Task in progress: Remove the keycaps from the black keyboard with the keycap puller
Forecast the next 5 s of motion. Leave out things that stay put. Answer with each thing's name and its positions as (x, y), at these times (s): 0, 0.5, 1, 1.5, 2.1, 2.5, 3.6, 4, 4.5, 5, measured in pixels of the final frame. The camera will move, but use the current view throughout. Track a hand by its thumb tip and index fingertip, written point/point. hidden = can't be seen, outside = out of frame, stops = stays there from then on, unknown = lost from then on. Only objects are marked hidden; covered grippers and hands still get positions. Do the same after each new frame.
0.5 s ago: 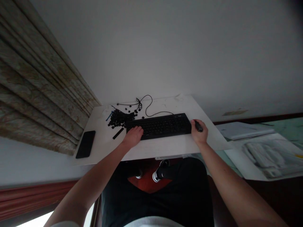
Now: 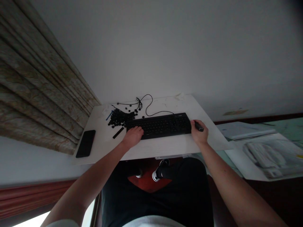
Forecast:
black keycap puller: (198, 126) (199, 127) (199, 127) (202, 128) (177, 126) (166, 124) (164, 123) (164, 123) (178, 116) (210, 124)
left hand: (142, 134)/(142, 136) (140, 137)/(142, 137) (146, 141)/(150, 136) (158, 135)/(160, 131) (156, 136)/(158, 130) (156, 133)/(158, 131) (159, 135)/(158, 133) (159, 135)/(158, 132) (155, 134)/(157, 130) (157, 135)/(158, 132)
right hand: (192, 121)/(192, 122) (193, 122)/(192, 122) (193, 121)/(192, 122) (196, 123)/(198, 122) (167, 126)/(169, 128) (158, 128)/(159, 131) (156, 129)/(158, 131) (157, 124)/(157, 127) (168, 118)/(170, 118) (199, 121)/(198, 122)

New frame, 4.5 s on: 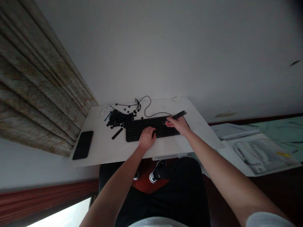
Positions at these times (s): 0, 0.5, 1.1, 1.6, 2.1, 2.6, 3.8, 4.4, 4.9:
black keycap puller: (176, 117) (205, 125) (180, 127) (166, 124) (167, 125) (165, 125) (203, 124) (205, 129) (195, 126)
black keycap: hidden hidden hidden hidden hidden hidden (150, 120) (150, 113) (148, 114)
left hand: (154, 134)/(156, 131) (156, 136)/(157, 133) (160, 135)/(159, 130) (159, 135)/(159, 133) (160, 135)/(159, 133) (160, 135)/(159, 132) (152, 122)/(151, 122) (157, 120)/(157, 116) (164, 135)/(164, 131)
right hand: (167, 119)/(168, 119) (195, 122)/(194, 123) (170, 128)/(171, 129) (159, 129)/(161, 131) (160, 130)/(160, 131) (160, 129)/(161, 133) (189, 122)/(190, 123) (194, 125)/(194, 126) (183, 124)/(185, 125)

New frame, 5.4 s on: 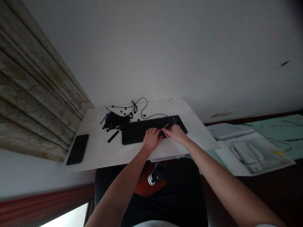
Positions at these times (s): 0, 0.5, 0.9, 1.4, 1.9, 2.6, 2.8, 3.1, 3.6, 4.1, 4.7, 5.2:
black keycap puller: (168, 127) (170, 127) (168, 126) (167, 126) (167, 126) (170, 124) (168, 124) (166, 124) (165, 109) (203, 127) stops
black keycap: hidden hidden hidden hidden hidden hidden hidden hidden hidden (159, 132) (146, 114) (146, 114)
left hand: (162, 137)/(161, 132) (161, 136)/(160, 134) (162, 135)/(160, 134) (162, 135)/(160, 134) (162, 136)/(160, 133) (162, 136)/(160, 133) (162, 136)/(160, 134) (162, 136)/(160, 134) (160, 134)/(160, 132) (159, 133)/(159, 130) (148, 116)/(147, 113) (167, 136)/(167, 133)
right hand: (162, 130)/(163, 131) (162, 129)/(164, 129) (161, 130)/(162, 131) (161, 130)/(160, 133) (161, 130)/(160, 133) (161, 130)/(162, 131) (160, 131)/(161, 130) (160, 130)/(161, 133) (159, 116)/(161, 117) (192, 123)/(193, 125) stops

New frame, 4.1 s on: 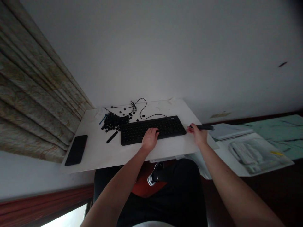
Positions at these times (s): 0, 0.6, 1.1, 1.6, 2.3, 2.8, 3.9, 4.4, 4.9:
black keycap puller: (201, 127) (199, 128) (201, 128) (176, 126) (172, 126) (173, 125) (170, 124) (170, 122) (171, 122)
black keycap: (157, 132) (144, 115) stops
left hand: (157, 133)/(158, 130) (146, 117)/(146, 113) (166, 136)/(165, 133) stops
right hand: (190, 123)/(191, 125) (190, 124)/(189, 127) (190, 124)/(191, 126) (168, 128)/(169, 129) (165, 130)/(166, 130) (165, 129)/(167, 129) (165, 131)/(166, 129) (164, 129)/(165, 128) (164, 126)/(165, 129)

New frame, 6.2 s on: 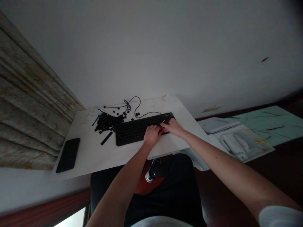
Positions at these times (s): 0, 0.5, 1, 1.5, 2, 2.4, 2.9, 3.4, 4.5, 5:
black keycap puller: (167, 121) (165, 122) (174, 111) (193, 123) (191, 123) (192, 123) (192, 120) (172, 121) (170, 122) (169, 123)
black keycap: hidden hidden hidden (160, 128) (128, 115) stops
left hand: (162, 132)/(161, 131) (162, 132)/(160, 130) (161, 131)/(161, 130) (160, 130)/(161, 129) (129, 117)/(130, 114) (158, 127)/(160, 123) (161, 133)/(164, 126) (163, 131)/(164, 125) (164, 131)/(164, 131) (164, 131)/(164, 131)
right hand: (160, 125)/(160, 126) (160, 125)/(160, 127) (166, 114)/(167, 115) (184, 120)/(184, 122) (183, 120)/(182, 123) (183, 120)/(183, 122) (181, 119)/(182, 120) (165, 124)/(166, 126) (163, 127)/(165, 129) (163, 127)/(164, 129)

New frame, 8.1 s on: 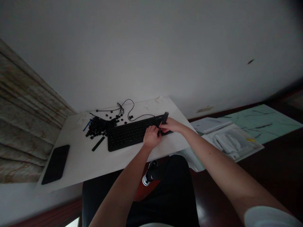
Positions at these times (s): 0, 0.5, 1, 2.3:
black keycap puller: (164, 120) (163, 123) (164, 124) (162, 113)
right hand: (158, 128)/(159, 127) (158, 129)/(160, 128) (159, 129)/(160, 131) (158, 119)/(158, 120)

